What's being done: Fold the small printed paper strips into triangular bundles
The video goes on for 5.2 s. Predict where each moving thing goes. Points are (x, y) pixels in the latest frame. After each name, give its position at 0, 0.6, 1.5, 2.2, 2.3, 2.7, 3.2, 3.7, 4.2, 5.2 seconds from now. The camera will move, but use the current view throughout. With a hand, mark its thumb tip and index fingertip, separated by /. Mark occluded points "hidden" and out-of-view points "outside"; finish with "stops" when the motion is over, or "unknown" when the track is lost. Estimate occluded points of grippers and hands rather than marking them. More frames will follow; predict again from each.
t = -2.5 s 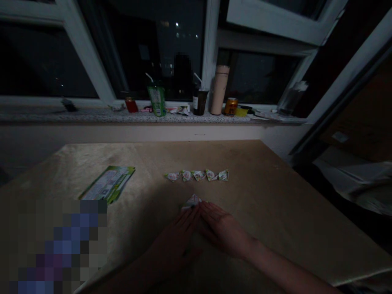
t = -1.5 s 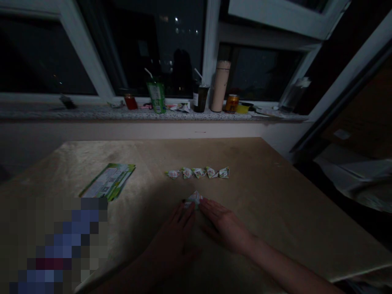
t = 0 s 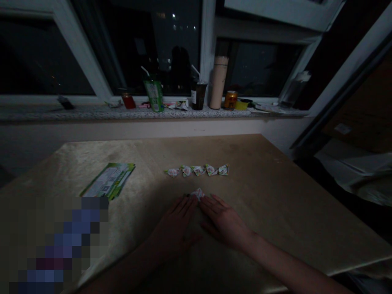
white and green printed paper strip: (198, 196) (200, 198) (198, 200) (195, 202) (193, 203) (192, 202) (199, 199) (195, 200) stops
left hand: (200, 235)/(200, 203) (201, 238)/(198, 203) (189, 211)/(190, 189) (189, 208)/(189, 191) (188, 210)/(189, 192) (186, 207)/(190, 198) (189, 223)/(202, 204) (198, 242)/(204, 209) (202, 245)/(207, 210) (206, 245)/(206, 210)
right hand: (204, 224)/(197, 204) (207, 216)/(202, 202) (211, 212)/(207, 205) (203, 211)/(199, 194) (203, 210)/(196, 197) (201, 206)/(197, 201) (204, 205)/(204, 206) (206, 207)/(208, 205) (204, 204)/(205, 202) (206, 203)/(211, 200)

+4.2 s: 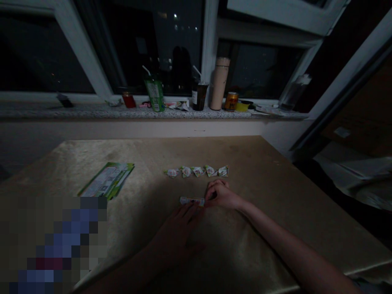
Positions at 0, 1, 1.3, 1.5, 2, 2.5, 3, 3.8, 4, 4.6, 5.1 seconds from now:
white and green printed paper strip: (193, 201) (194, 201) (195, 200) (194, 201) (191, 202) (195, 207) (194, 202) (192, 201) (195, 194) (196, 192) (194, 199)
left hand: (201, 247)/(206, 211) (205, 247)/(205, 211) (203, 248)/(204, 211) (205, 248)/(206, 211) (197, 231)/(200, 203) (181, 219)/(192, 207) (182, 214)/(189, 217) (181, 216)/(187, 216) (181, 212)/(186, 213) (184, 216)/(185, 212) (186, 213)/(185, 211)
right hand: (203, 205)/(204, 203) (206, 204)/(210, 201) (206, 206)/(210, 202) (206, 206)/(209, 200) (200, 207)/(197, 210) (196, 218)/(196, 207) (199, 216)/(194, 215) (192, 214)/(189, 213) (189, 217)/(187, 215) (187, 209)/(187, 211) (198, 219)/(189, 216)

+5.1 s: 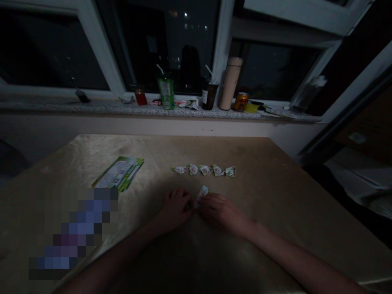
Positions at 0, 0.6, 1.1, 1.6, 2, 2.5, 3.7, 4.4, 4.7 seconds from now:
white and green printed paper strip: (201, 196) (201, 200) (200, 200) (202, 198) (196, 196) (200, 204) stops
left hand: (192, 209)/(192, 207) (191, 208)/(191, 207) (207, 251)/(206, 224) (193, 208)/(198, 197) (194, 215)/(203, 196) (189, 213)/(195, 206) (198, 212)/(200, 204) (194, 202)/(201, 201) (195, 203)/(203, 202)
right hand: (204, 215)/(195, 212) (205, 231)/(197, 211) (204, 226)/(198, 213) (204, 220)/(197, 214) (199, 225)/(198, 222) (207, 215)/(205, 212) (210, 205)/(211, 206) (209, 204)/(212, 203) (210, 203)/(210, 197)

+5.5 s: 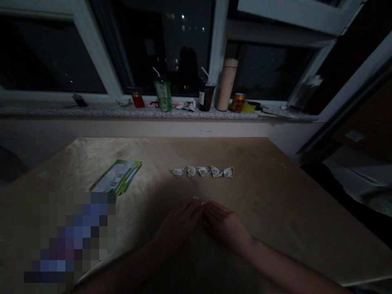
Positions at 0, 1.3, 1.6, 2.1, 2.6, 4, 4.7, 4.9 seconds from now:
left hand: (194, 217)/(205, 208) (203, 253)/(204, 210) (199, 249)/(202, 210) (192, 251)/(195, 211) (191, 250)/(194, 213) (198, 237)/(199, 212) (202, 236)/(201, 213) (195, 238)/(198, 213)

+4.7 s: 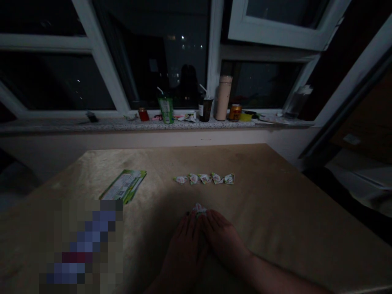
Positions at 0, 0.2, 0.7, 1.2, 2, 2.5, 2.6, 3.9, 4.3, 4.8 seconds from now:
left hand: (206, 242)/(204, 220) (199, 244)/(202, 220) (201, 214)/(201, 198) (201, 215)/(205, 205) (192, 214)/(201, 214) (209, 250)/(208, 219) (213, 259)/(208, 219) (218, 266)/(210, 217) (219, 266)/(211, 217) (215, 260)/(212, 216)
right hand: (207, 231)/(200, 220) (207, 229)/(201, 219) (211, 228)/(204, 218) (212, 217)/(206, 204) (211, 212)/(213, 215) (209, 211)/(214, 215) (209, 211)/(214, 214) (208, 218)/(219, 213) (208, 217)/(220, 214) (208, 204)/(208, 208)

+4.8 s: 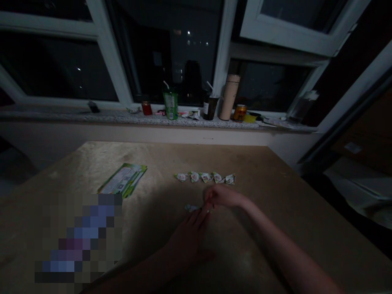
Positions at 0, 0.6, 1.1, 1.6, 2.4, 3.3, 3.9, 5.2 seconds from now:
left hand: (213, 259)/(212, 215) (211, 261)/(208, 219) (200, 264)/(204, 226) (206, 263)/(202, 216) (216, 264)/(208, 214) (217, 267)/(209, 214) (218, 271)/(208, 213) (221, 273)/(209, 215)
right hand: (208, 202)/(207, 207) (204, 208)/(193, 206) (212, 217)/(198, 209) (214, 238)/(201, 217) (212, 222)/(208, 209) (211, 236)/(205, 216) (209, 234)/(203, 213) (219, 223)/(213, 220)

